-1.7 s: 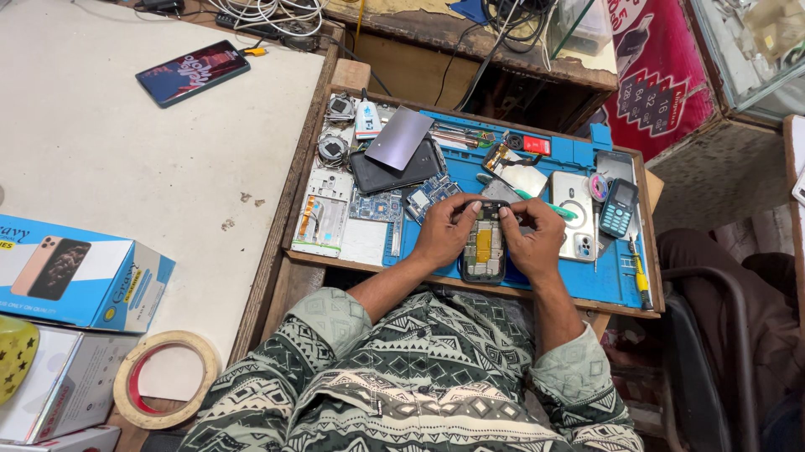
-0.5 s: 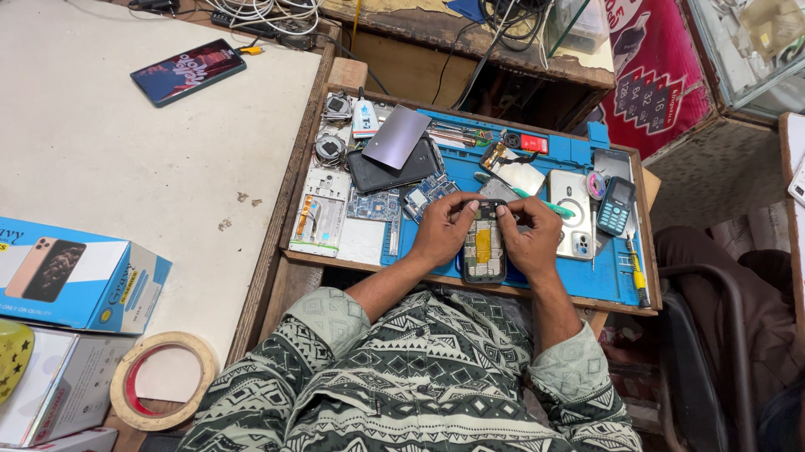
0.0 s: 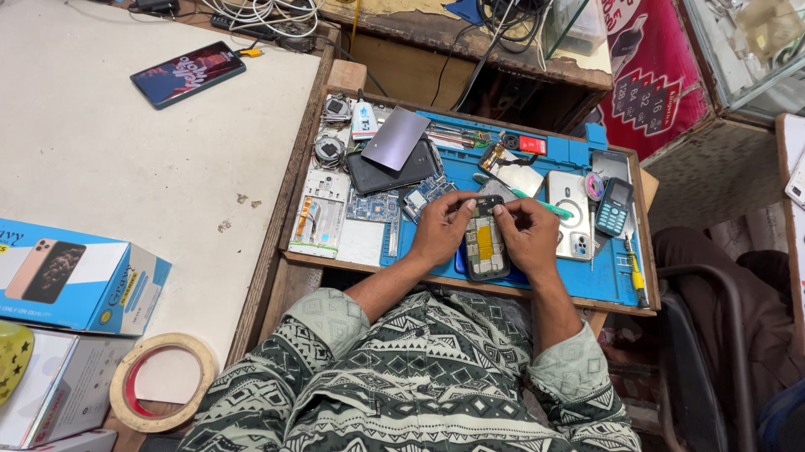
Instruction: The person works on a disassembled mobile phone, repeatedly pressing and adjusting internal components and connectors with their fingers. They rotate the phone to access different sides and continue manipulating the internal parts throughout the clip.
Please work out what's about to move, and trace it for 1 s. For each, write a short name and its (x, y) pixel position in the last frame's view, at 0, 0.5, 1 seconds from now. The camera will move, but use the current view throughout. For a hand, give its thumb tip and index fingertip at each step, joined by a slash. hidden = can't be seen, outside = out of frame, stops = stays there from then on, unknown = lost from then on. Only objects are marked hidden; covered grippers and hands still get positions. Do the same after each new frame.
disassembled phone with yellow tape: (485, 237) (486, 219) (490, 205)
left hand: (473, 205)/(480, 201) (461, 194)/(468, 186) (454, 190)/(460, 179)
right hand: (497, 207)/(502, 210) (506, 203)/(508, 208) (523, 196)/(514, 209)

